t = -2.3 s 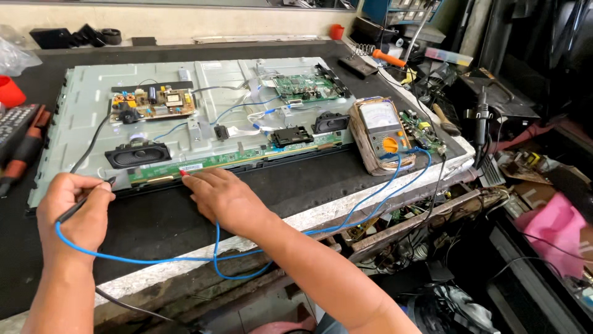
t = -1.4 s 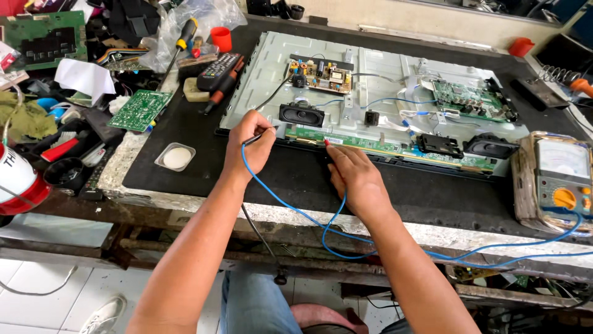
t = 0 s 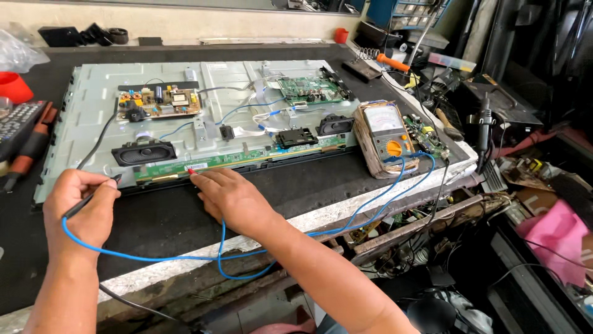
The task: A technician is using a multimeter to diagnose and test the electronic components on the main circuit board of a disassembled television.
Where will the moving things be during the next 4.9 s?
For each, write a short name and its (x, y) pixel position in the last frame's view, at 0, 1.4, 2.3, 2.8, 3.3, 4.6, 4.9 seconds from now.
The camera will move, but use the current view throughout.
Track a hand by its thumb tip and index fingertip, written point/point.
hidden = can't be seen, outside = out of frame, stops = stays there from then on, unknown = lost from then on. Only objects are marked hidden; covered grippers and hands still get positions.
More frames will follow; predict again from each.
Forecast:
red multimeter probe: (193, 173) (192, 173) (184, 180) (196, 188) (192, 174) (189, 180) (194, 177)

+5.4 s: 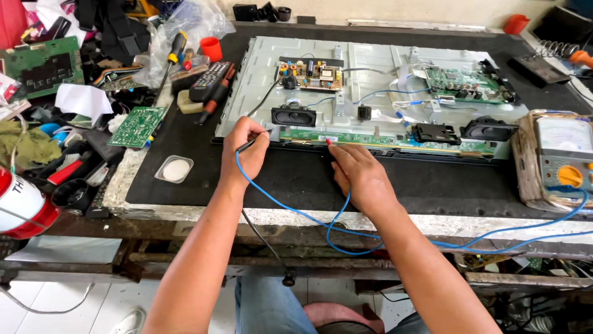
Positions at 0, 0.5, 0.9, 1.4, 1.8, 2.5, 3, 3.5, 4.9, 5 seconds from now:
red multimeter probe: (331, 145) (336, 156) (334, 145) (336, 142) (331, 146) (334, 145) (338, 144) (331, 146) (333, 147) (334, 150)

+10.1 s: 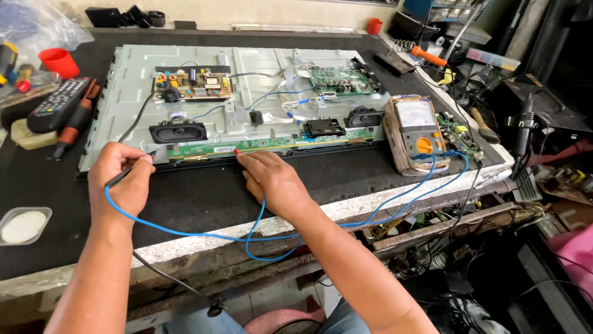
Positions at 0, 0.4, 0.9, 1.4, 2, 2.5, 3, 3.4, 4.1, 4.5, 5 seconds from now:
red multimeter probe: (238, 153) (232, 156) (234, 157) (243, 167) (239, 155) (234, 158) (242, 169) (244, 168) (239, 157) (235, 159) (245, 172)

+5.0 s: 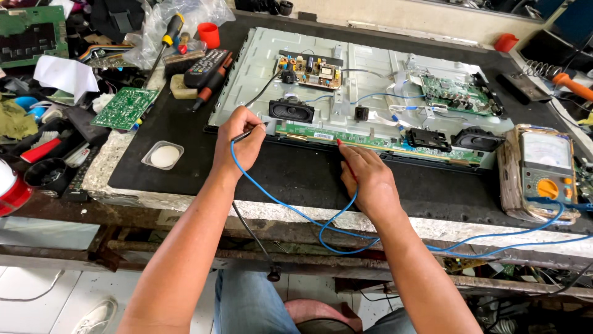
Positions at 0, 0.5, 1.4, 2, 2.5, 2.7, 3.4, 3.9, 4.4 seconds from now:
black multimeter probe: (244, 135) (239, 135) (242, 136) (239, 136) (241, 137) (241, 136) (242, 138) (265, 148) (260, 152)
red multimeter probe: (346, 159) (348, 143) (349, 159) (325, 134) (341, 173) (363, 175) (417, 167) (405, 180) (406, 180)
left hand: (261, 127)/(261, 127) (261, 127)/(260, 128) (260, 127)/(260, 126) (262, 127)/(261, 127) (264, 127)/(262, 127) (262, 128)/(262, 128) (263, 129)/(261, 128) (283, 142)/(285, 124) (277, 138)/(281, 119)
right hand: (344, 164)/(341, 147) (350, 161)/(347, 146) (344, 168)/(344, 148) (304, 169)/(316, 133) (328, 198)/(330, 173) (350, 188)/(349, 164) (384, 185)/(404, 153) (386, 187)/(388, 173) (387, 186)/(389, 174)

